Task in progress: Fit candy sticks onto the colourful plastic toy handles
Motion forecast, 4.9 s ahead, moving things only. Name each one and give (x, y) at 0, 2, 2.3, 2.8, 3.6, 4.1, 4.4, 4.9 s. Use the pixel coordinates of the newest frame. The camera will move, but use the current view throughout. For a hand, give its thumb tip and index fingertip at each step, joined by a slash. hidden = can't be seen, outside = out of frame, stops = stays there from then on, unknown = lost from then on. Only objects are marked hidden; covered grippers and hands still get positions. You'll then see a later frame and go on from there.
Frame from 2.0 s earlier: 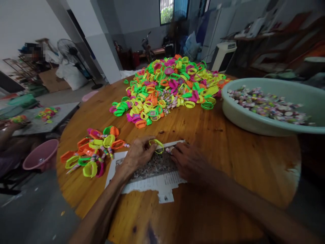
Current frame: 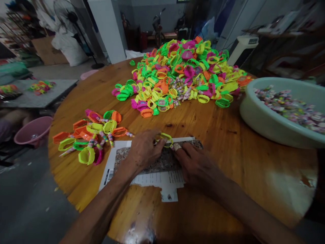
yellow plastic toy handle: (165, 140) (105, 123) stops
wrapped candy stick: (173, 147) (109, 143) hidden hidden hidden (110, 140) stops
orange plastic toy handle: (147, 113) (147, 113) (147, 113) (148, 119) (151, 132) (160, 137) (161, 139) (164, 143)
wrapped candy stick: hidden hidden hidden hidden (175, 112) (172, 115) (176, 125) (176, 144)
left hand: (164, 139)/(162, 136) (96, 120)/(98, 119) (139, 114)/(141, 111) (146, 117)/(145, 114) (148, 129)/(155, 127) (156, 135)/(158, 138) (158, 136)/(157, 141) (160, 140)/(157, 144)
right hand: (183, 160)/(176, 158) (188, 107)/(188, 105) (190, 101)/(186, 98) (192, 104)/(189, 103) (190, 119)/(187, 116) (175, 119)/(174, 117) (181, 131)/(174, 128) (180, 149)/(178, 150)

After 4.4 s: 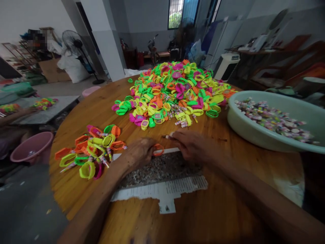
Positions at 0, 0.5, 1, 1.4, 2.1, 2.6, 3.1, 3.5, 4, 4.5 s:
orange plastic toy handle: (157, 150) (160, 154) (160, 154) (161, 154) (161, 154) (139, 149) (82, 142) (92, 156) stops
wrapped candy stick: (170, 137) (171, 155) (168, 156) (167, 155) (168, 155) (152, 151) (104, 159) hidden hidden hidden
yellow plastic toy handle: (145, 124) (145, 124) (145, 124) (145, 124) (145, 124) (145, 124) (145, 124) (144, 129) (144, 135) (148, 140)
left hand: (154, 147)/(154, 152) (156, 151)/(154, 156) (157, 151)/(154, 157) (157, 152)/(153, 157) (154, 155)/(154, 158) (138, 146)/(137, 152) (94, 136)/(93, 135) (147, 125)/(145, 125) (145, 136)/(142, 133) (146, 140)/(153, 141)
right hand: (175, 142)/(169, 140) (175, 159)/(173, 160) (176, 162)/(174, 166) (175, 160)/(173, 164) (176, 164)/(170, 163) (172, 139)/(173, 142) (179, 126)/(174, 125) (174, 151)/(170, 150) (173, 157)/(170, 156) (175, 158)/(172, 157)

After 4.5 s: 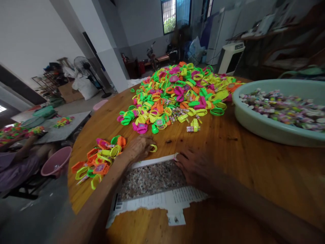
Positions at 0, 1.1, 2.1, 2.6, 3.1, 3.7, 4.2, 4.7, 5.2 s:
yellow plastic toy handle: (152, 148) (166, 159) (165, 159) (142, 156) (134, 160) (125, 165) stops
wrapped candy stick: hidden (175, 161) (173, 161) (152, 159) hidden hidden hidden hidden hidden
yellow plastic toy handle: (194, 125) (194, 125) (194, 125) (194, 125) (186, 124) (179, 127) (167, 131) (166, 129) (167, 133)
wrapped candy stick: hidden hidden hidden hidden hidden hidden (163, 149) (176, 144) (185, 161)
left hand: (150, 147)/(158, 148) (160, 156)/(164, 160) (161, 156)/(164, 162) (141, 153)/(143, 157) (153, 152)/(156, 147) (162, 146)/(161, 143) (158, 137)/(160, 138) (169, 131)/(164, 136) (167, 138)/(163, 142)
right hand: (180, 164)/(177, 163) (176, 165)/(177, 168) (180, 172)/(180, 175) (185, 146)/(188, 146) (187, 128)/(189, 128) (180, 134)/(182, 134) (172, 157)/(170, 157) (182, 148)/(181, 148) (192, 164)/(193, 167)

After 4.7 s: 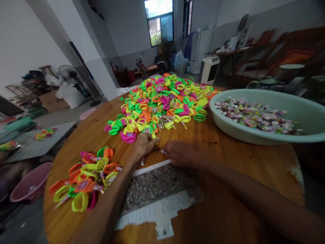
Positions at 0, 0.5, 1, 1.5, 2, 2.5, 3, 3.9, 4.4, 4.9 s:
yellow plastic toy handle: (153, 138) (154, 141) (160, 154) (152, 167) (152, 169) (152, 169) (152, 168) (119, 168) (112, 180) (112, 180)
wrapped candy stick: (164, 152) (173, 168) (173, 166) (169, 168) (165, 168) (166, 169) (166, 170) (132, 166) (125, 177) (125, 177)
pink plastic toy handle: hidden hidden hidden hidden (128, 140) (128, 140) (128, 140) (128, 140) (129, 139) (135, 147)
left hand: (157, 139)/(153, 145) (154, 146)/(150, 151) (164, 159)/(160, 147) (156, 171)/(156, 166) (154, 173)/(157, 168) (153, 173)/(157, 169) (153, 172)/(157, 166) (123, 171)/(124, 165) (127, 142)/(129, 140) (135, 146)/(133, 147)
right hand: (169, 155)/(168, 155) (178, 171)/(180, 174) (177, 170)/(179, 173) (174, 174)/(174, 176) (168, 174)/(168, 176) (168, 175)/(168, 179) (169, 179)/(169, 181) (156, 159)/(155, 161) (149, 162)/(148, 162) unknown

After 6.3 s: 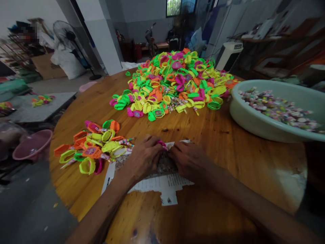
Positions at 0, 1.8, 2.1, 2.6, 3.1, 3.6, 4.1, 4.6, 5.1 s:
wrapped candy stick: (167, 148) hidden hidden hidden (137, 144) stops
pink plastic toy handle: (162, 144) (125, 139) stops
green plastic toy handle: (159, 113) (160, 111) (157, 126) (159, 136) (158, 141) (160, 145) (162, 146) stops
wrapped candy stick: hidden hidden (173, 121) (172, 120) (175, 128) (178, 138) (173, 148) stops
left hand: (163, 150)/(164, 151) (162, 111)/(158, 114) (160, 126)/(155, 130) (159, 129)/(158, 130) (161, 142)/(157, 137) (156, 149)/(161, 147) (161, 152)/(163, 152) stops
right hand: (173, 155)/(173, 157) (171, 114)/(170, 114) (176, 124)/(177, 126) (173, 123)/(175, 124) unknown

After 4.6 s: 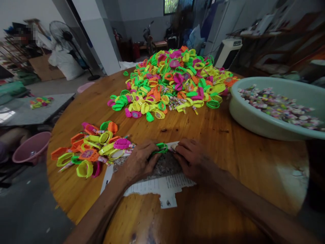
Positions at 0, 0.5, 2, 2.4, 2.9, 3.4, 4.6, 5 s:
green plastic toy handle: (161, 148) (161, 148) hidden (114, 152) stops
green plastic toy handle: (150, 117) (150, 117) (150, 117) (157, 139) (159, 143) (156, 143) (158, 149) (160, 149)
wrapped candy stick: hidden hidden hidden hidden (184, 116) (179, 130) (169, 150) (167, 151)
left hand: (160, 154)/(162, 153) (160, 154)/(161, 153) (124, 147)/(126, 142) (155, 139)/(158, 138) (159, 146)/(158, 149) (158, 146)/(161, 137) (158, 152)/(164, 150) (158, 152)/(161, 152)
right hand: (176, 153)/(174, 155) (174, 155)/(172, 157) (152, 121)/(153, 123) (168, 135)/(170, 134) (189, 120)/(189, 120) (181, 133)/(183, 137) (172, 154)/(172, 157) (174, 161)/(173, 162)

